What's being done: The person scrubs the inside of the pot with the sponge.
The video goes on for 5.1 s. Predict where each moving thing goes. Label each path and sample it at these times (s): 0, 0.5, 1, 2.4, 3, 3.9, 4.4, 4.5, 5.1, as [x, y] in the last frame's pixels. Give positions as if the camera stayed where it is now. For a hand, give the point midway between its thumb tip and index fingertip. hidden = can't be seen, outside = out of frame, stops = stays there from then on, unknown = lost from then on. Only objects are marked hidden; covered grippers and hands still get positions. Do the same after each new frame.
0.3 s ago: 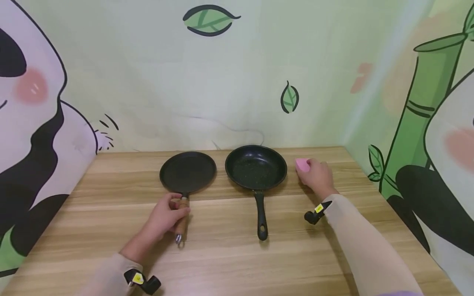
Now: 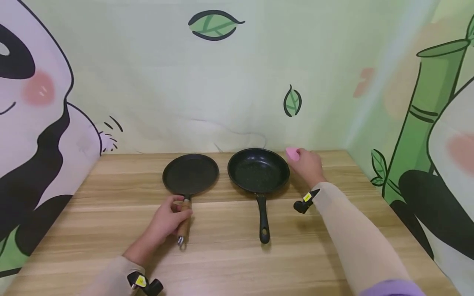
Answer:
pink sponge: [293, 155] [247, 146] [204, 158] [177, 180] [183, 183] [172, 173] [176, 167] [175, 168] [176, 181]
right hand: [286, 155] [243, 147] [206, 159] [182, 181] [187, 183] [176, 174] [177, 170] [177, 170] [181, 181]

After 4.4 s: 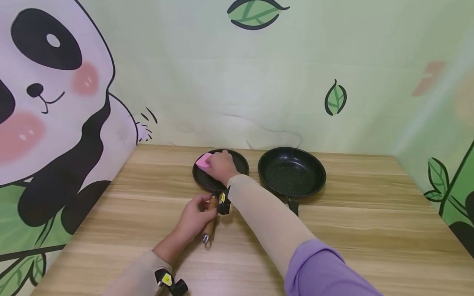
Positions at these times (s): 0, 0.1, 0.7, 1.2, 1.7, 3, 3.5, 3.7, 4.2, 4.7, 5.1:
pink sponge: [204, 162] [204, 162] [204, 176] [201, 170] [205, 162] [201, 169] [205, 162] [210, 159] [220, 158] [229, 160] [227, 160]
right hand: [206, 164] [205, 164] [208, 175] [205, 171] [205, 163] [206, 167] [210, 159] [214, 157] [224, 156] [231, 157] [230, 158]

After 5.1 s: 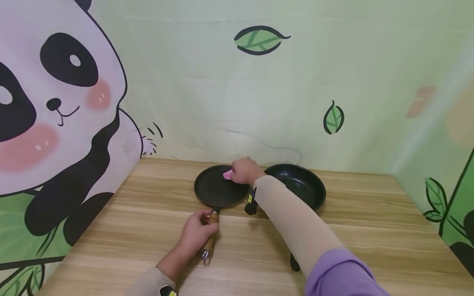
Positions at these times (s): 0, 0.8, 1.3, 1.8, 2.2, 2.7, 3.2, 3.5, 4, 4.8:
pink sponge: [229, 175] [234, 178] [236, 189] [232, 196] [237, 193] [242, 189] [232, 198] [223, 199] [205, 192] [223, 196]
right hand: [231, 173] [233, 172] [233, 179] [228, 186] [233, 186] [240, 186] [234, 194] [223, 195] [207, 192] [221, 197]

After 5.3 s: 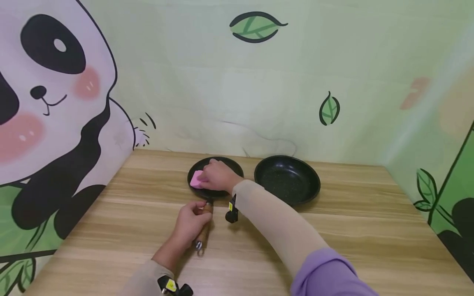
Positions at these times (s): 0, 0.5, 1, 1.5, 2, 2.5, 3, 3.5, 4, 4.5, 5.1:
pink sponge: [198, 179] [204, 185] [219, 188] [200, 182] [200, 183] [213, 188] [198, 177] [199, 173] [201, 181] [208, 166] [206, 186]
right hand: [199, 180] [205, 186] [218, 188] [201, 183] [201, 183] [213, 188] [199, 177] [200, 174] [202, 180] [208, 166] [207, 185]

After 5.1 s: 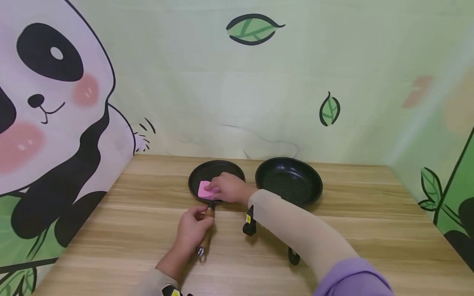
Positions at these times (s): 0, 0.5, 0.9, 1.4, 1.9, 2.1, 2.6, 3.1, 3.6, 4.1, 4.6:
pink sponge: [207, 190] [215, 175] [216, 176] [204, 187] [200, 188] [206, 190] [218, 189] [216, 192] [208, 191] [224, 190] [200, 186]
right hand: [208, 189] [214, 176] [216, 176] [206, 187] [202, 187] [207, 189] [219, 188] [216, 191] [210, 190] [223, 191] [202, 186]

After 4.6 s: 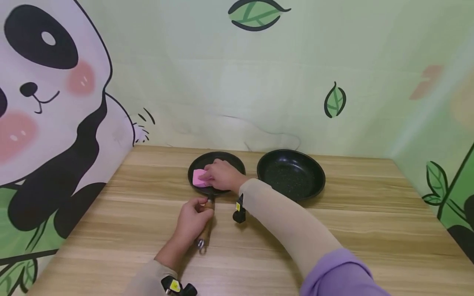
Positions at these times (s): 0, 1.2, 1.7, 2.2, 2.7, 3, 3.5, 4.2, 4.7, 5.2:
pink sponge: [201, 178] [218, 160] [236, 167] [228, 160] [218, 160] [235, 164] [232, 181] [214, 166] [211, 168] [205, 181]
right hand: [203, 178] [220, 159] [234, 165] [228, 159] [219, 158] [232, 163] [231, 176] [213, 166] [212, 168] [208, 179]

